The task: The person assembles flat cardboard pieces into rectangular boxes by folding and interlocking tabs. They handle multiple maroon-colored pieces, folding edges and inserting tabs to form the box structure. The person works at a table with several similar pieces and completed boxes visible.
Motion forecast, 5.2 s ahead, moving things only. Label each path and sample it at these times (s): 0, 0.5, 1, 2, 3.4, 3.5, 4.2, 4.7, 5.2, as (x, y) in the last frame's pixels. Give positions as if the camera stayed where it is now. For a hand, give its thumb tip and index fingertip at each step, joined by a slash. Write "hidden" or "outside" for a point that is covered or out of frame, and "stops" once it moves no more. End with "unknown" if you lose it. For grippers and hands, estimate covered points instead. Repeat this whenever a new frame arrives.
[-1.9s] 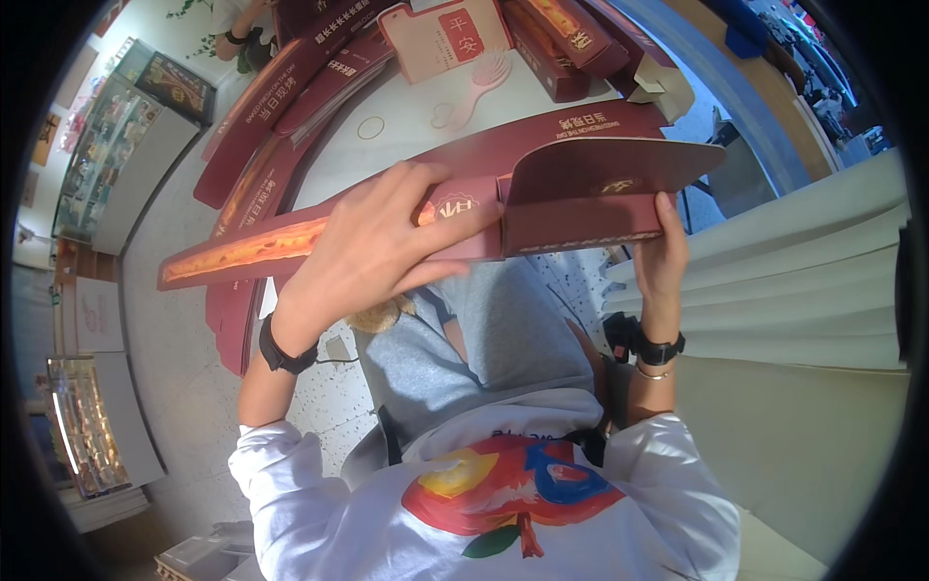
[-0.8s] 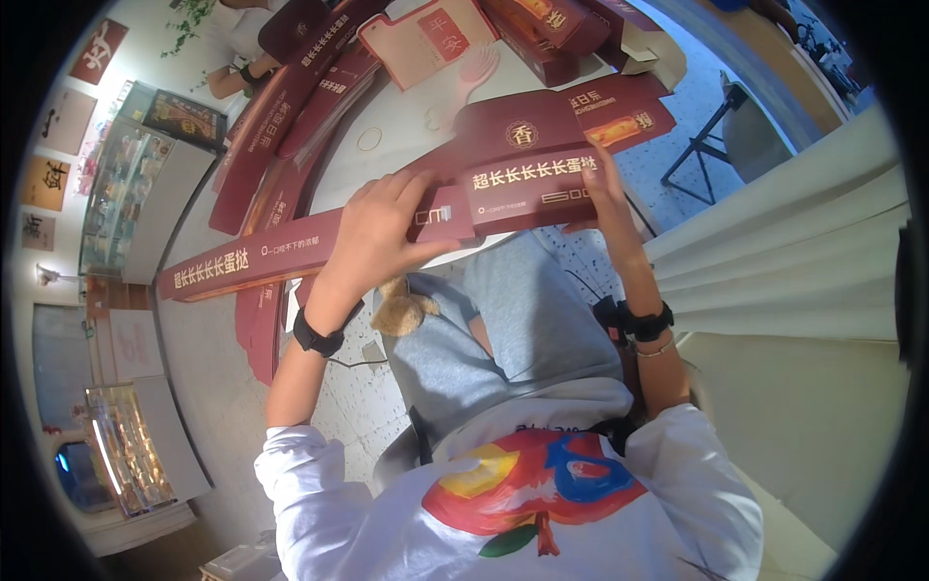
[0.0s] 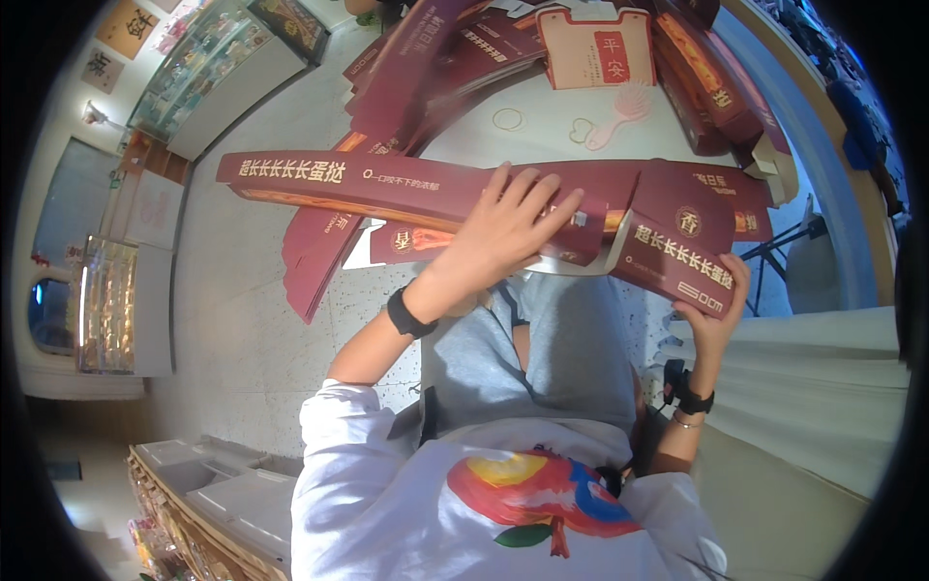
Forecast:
long maroon egg tart box: (411, 195) (438, 205) (434, 224) (380, 216) (412, 208) (412, 208) (442, 220) (431, 242) (421, 238)
maroon cardboard sleeve with handle flap: (679, 247) (700, 249) (695, 237) (689, 261) (572, 356) (591, 351) (664, 326) (664, 327) (660, 337)
left hand: (543, 252)/(576, 190) (524, 261)/(574, 196) (519, 279)/(570, 208) (534, 264)/(573, 189) (585, 400)/(554, 292) (596, 417)/(575, 290) (551, 277)/(588, 197) (547, 326)/(609, 251) (557, 298)/(599, 260)
right hand: (667, 305)/(723, 259) (670, 323)/(741, 286) (674, 315)/(745, 266) (659, 311)/(733, 297) (587, 418)/(584, 291) (604, 411)/(601, 308) (692, 320)/(676, 292) (676, 322)/(646, 287) (667, 338)/(635, 301)

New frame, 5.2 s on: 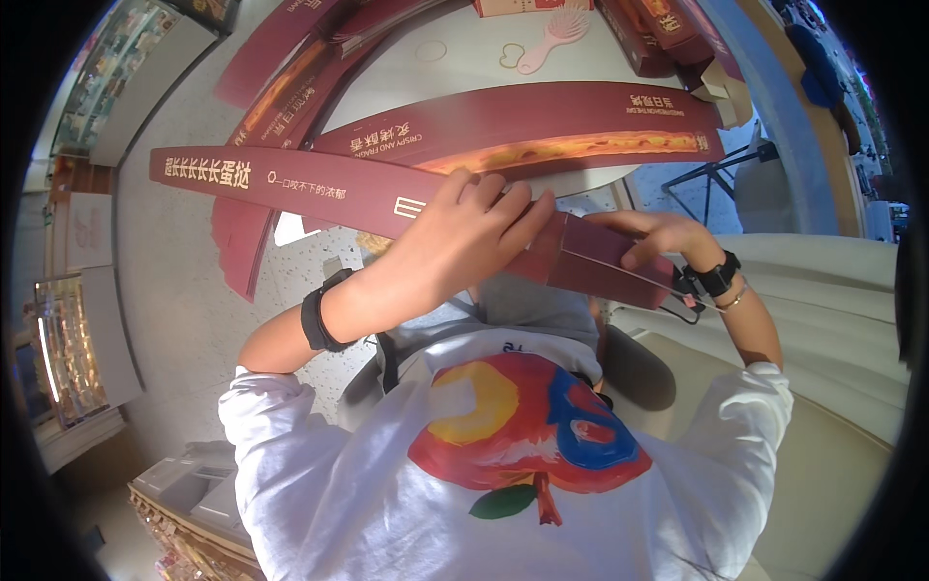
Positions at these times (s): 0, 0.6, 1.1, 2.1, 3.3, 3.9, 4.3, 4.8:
long maroon egg tart box: (345, 195) (349, 197) (356, 199) (368, 187) (384, 183) (375, 241) (353, 256) (324, 276)
maroon cardboard sleeve with handle flap: (613, 264) (628, 270) (629, 275) (642, 273) (621, 290) (571, 330) (593, 258) (580, 246)
left hand: (500, 236)/(541, 193) (498, 238)/(561, 210) (501, 245)/(552, 231) (521, 270)/(551, 192) (496, 268)/(440, 171) (275, 249)/(309, 196) (229, 339)/(231, 254) (228, 382)/(222, 268)
right hand: (621, 266)/(581, 228) (636, 270)/(588, 236) (642, 279)/(587, 236) (656, 262)/(613, 225) (630, 296)/(580, 237) (592, 344)/(567, 251) (702, 210)/(658, 151) (694, 225)/(662, 116)

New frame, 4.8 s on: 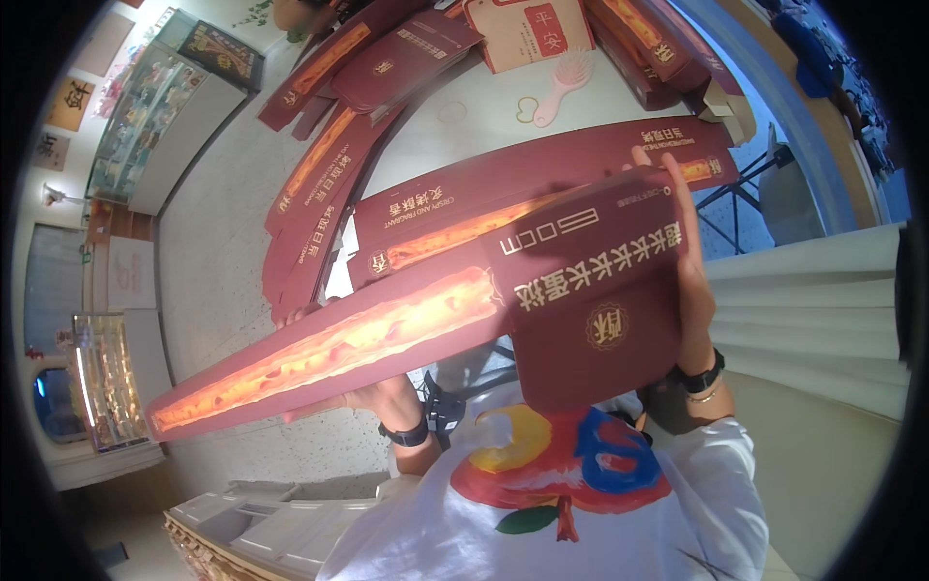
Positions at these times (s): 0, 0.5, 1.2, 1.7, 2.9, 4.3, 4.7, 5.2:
long maroon egg tart box: (374, 331) (367, 333) (288, 225) (333, 214) (356, 267) (417, 205) (409, 233) (379, 198)
maroon cardboard sleeve with handle flap: (598, 290) (588, 306) (550, 258) (579, 244) (581, 295) (555, 367) (563, 336) (588, 199)
left hand: (284, 423)/(280, 323) (293, 408)/(288, 293) (225, 220)/(233, 177) (316, 193)/(344, 166) (238, 246)/(239, 205) (416, 208)/(418, 179) (373, 221)/(394, 187) (185, 260)/(199, 214)
right hand: (694, 258)/(663, 154) (658, 282)/(668, 168) (637, 246)/(627, 193) (624, 215)/(627, 181) (634, 275)/(623, 237) (553, 331)/(554, 312) (549, 300)/(554, 283) (547, 169)/(507, 103)

